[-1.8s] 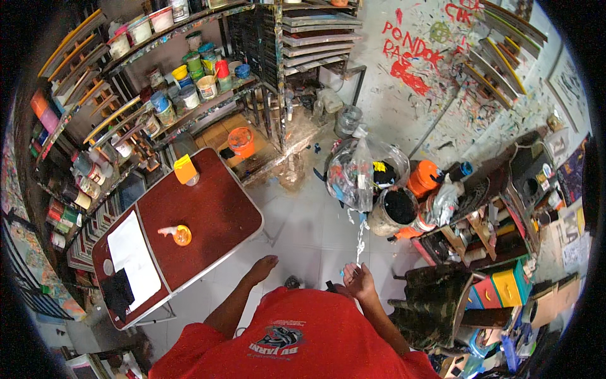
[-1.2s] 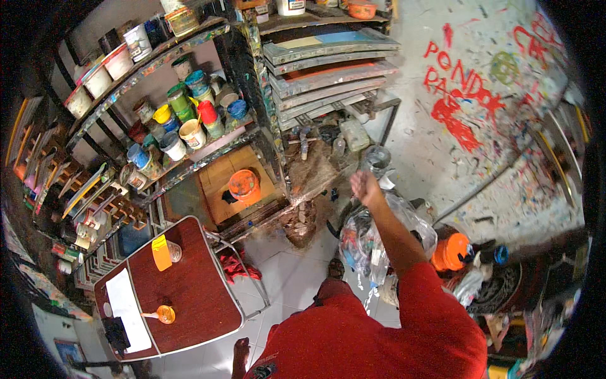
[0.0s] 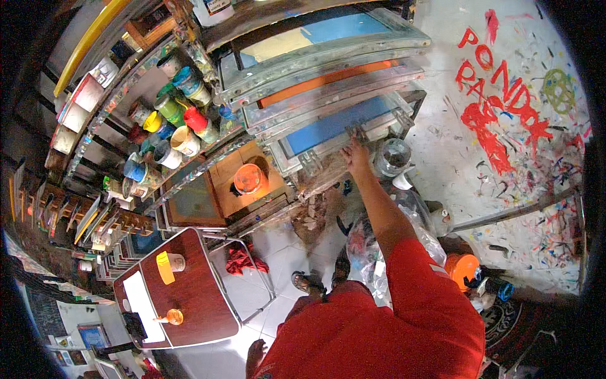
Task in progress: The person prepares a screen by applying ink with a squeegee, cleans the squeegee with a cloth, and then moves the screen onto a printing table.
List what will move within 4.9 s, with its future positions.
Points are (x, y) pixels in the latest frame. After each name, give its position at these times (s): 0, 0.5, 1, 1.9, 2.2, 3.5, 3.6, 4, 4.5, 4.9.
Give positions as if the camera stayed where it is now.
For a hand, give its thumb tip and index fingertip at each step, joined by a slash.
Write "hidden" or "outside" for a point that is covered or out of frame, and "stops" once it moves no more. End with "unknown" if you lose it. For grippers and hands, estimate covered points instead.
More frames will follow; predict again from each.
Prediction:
blue mesh printing screen: (339, 128) (342, 143) (354, 157) (366, 174) (366, 174) (357, 173) stops
left hand: (263, 341)/(263, 340) (262, 212)/(269, 211) (298, 200)/(303, 203) (312, 230)/(316, 232) (312, 232)/(315, 233) (281, 278)/(287, 278) (270, 287)/(277, 287) (235, 338)/(242, 336) (208, 324)/(215, 323) (173, 284)/(177, 284)
right hand: (354, 135)/(353, 136) (366, 174)/(368, 168) (381, 204)/(382, 197) (405, 233)/(399, 229) (404, 236)/(397, 231) (402, 253)/(385, 251) (396, 257)/(381, 256) (346, 280)/(342, 277) (340, 299)/(336, 298) (365, 300)/(362, 298)

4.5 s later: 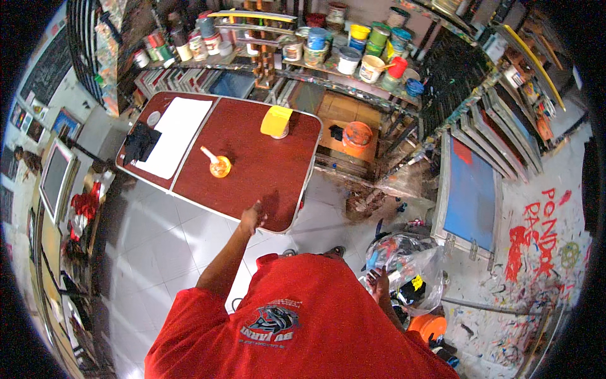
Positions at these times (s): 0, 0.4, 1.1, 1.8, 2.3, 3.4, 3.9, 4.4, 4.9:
yellow-orange plastic squeegee: (276, 120) (276, 120) (275, 121) (343, 154) (404, 226) (498, 275) (508, 242) (502, 231) (500, 233)
left hand: (259, 202)/(263, 207) (254, 141)/(254, 145) (262, 132)/(264, 133) (330, 180)/(333, 171) (377, 244)/(384, 235) (407, 221)/(403, 223) (419, 221)/(413, 215) stops
right hand: (385, 268)/(376, 267) (392, 285)/(386, 283) (375, 307)/(373, 305) (361, 224)/(359, 216) (389, 242)/(386, 237) (496, 285)/(495, 284) (511, 245)/(509, 246) (504, 231)/(504, 230) (502, 233)/(501, 232)

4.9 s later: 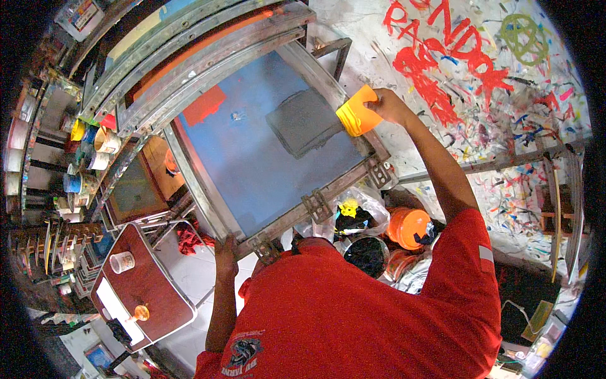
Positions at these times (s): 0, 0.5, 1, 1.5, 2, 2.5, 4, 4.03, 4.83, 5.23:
yellow-orange plastic squeegee: (360, 111) (358, 111) (345, 119) (333, 128) (320, 137) (319, 144) (296, 128) (297, 126) (381, 103) (345, 83)
left hand: (233, 238)/(230, 231) (231, 238)/(234, 233) (231, 236)/(232, 231) (231, 236)/(235, 230) (231, 232)/(236, 230) (236, 234)/(238, 226) (177, 238)/(185, 234) (177, 239)/(185, 234) (198, 245)/(206, 242) (214, 249)/(219, 245)
right hand: (366, 105)/(367, 102) (366, 106)/(367, 102) (354, 113)/(355, 109) (343, 119)/(345, 115) (330, 130)/(333, 124) (332, 140)/(337, 138) (310, 126)/(315, 129) (311, 123)/(317, 127) (390, 105)/(392, 106) (353, 80)/(354, 78)

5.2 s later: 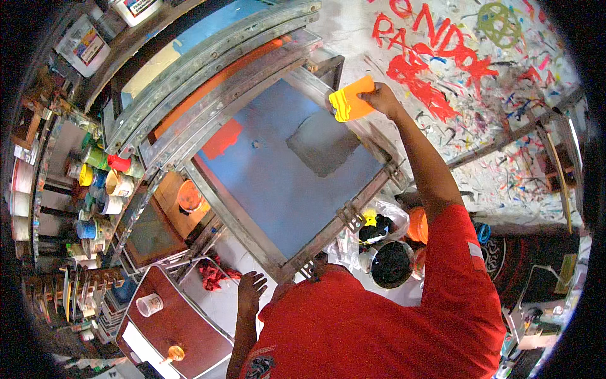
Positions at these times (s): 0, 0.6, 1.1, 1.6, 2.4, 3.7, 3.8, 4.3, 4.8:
blue mesh printing screen: (289, 163) (289, 166) (288, 167) (289, 165) (287, 162) (285, 166) (287, 164) (280, 154) (280, 154)
yellow-orange plastic squeegee: (352, 99) (337, 95) (319, 104) (301, 121) (390, 167) (338, 117) (334, 113) (359, 116) (379, 168)
left hand: (251, 278)/(255, 273) (273, 280)/(271, 273) (292, 277)/(278, 267) (294, 281)/(278, 269) (271, 262)/(273, 255) (266, 259)/(268, 252) (266, 260)/(268, 252) (253, 263)/(257, 256) (241, 275)/(247, 269)
right hand: (360, 96)/(360, 94) (343, 89)/(343, 84) (324, 97)/(324, 90) (308, 111)/(306, 101) (399, 168)/(399, 170) (351, 109)/(356, 113) (346, 106)/(350, 109) (371, 117)/(367, 116) (382, 177)/(372, 169)

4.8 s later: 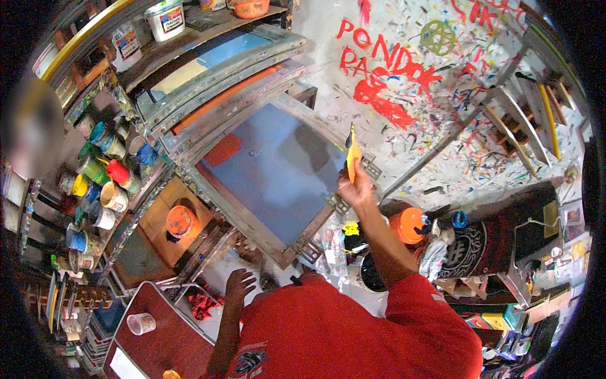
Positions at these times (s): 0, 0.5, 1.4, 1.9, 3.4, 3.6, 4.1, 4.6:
yellow-orange plastic squeegee: (352, 154) (297, 230) (188, 363) (127, 282) (101, 213) (93, 211) (103, 216) (108, 228)
left hand: (240, 274)/(244, 270) (253, 312)/(257, 308) outside outside/(218, 376) (205, 370)/(210, 364) (209, 370)/(212, 364) (216, 371)/(220, 366) (220, 372)/(224, 367)
right hand: (356, 161)/(346, 157) (285, 240)/(286, 244) (196, 368)/(193, 371) (135, 283)/(133, 280) (102, 210)/(104, 208) (98, 208)/(98, 205) (109, 212)/(102, 215) (117, 224)/(111, 228)

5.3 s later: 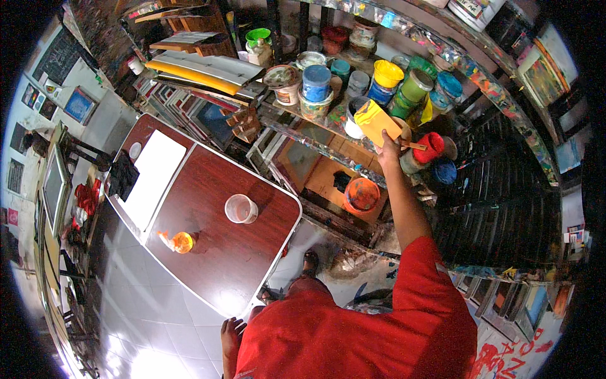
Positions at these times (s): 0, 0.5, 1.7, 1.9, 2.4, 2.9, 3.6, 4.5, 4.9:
yellow-orange plastic squeegee: (377, 123) (361, 140) (338, 199) (334, 235) (306, 332) (315, 360) outside outside outside
left hand: (230, 321)/(235, 318) (229, 321)/(236, 320) (226, 308)/(232, 306) (221, 308)/(226, 306) (227, 319)/(232, 317) (230, 316)/(230, 313) (217, 246)/(219, 242) (189, 228)/(176, 212) (184, 221)/(172, 206)
right hand: (383, 130)/(386, 126) (368, 144)/(373, 143) (353, 217)/(348, 213) (342, 251)/(345, 246) (310, 342)/(308, 336) (305, 369)/(312, 365) outside outside outside

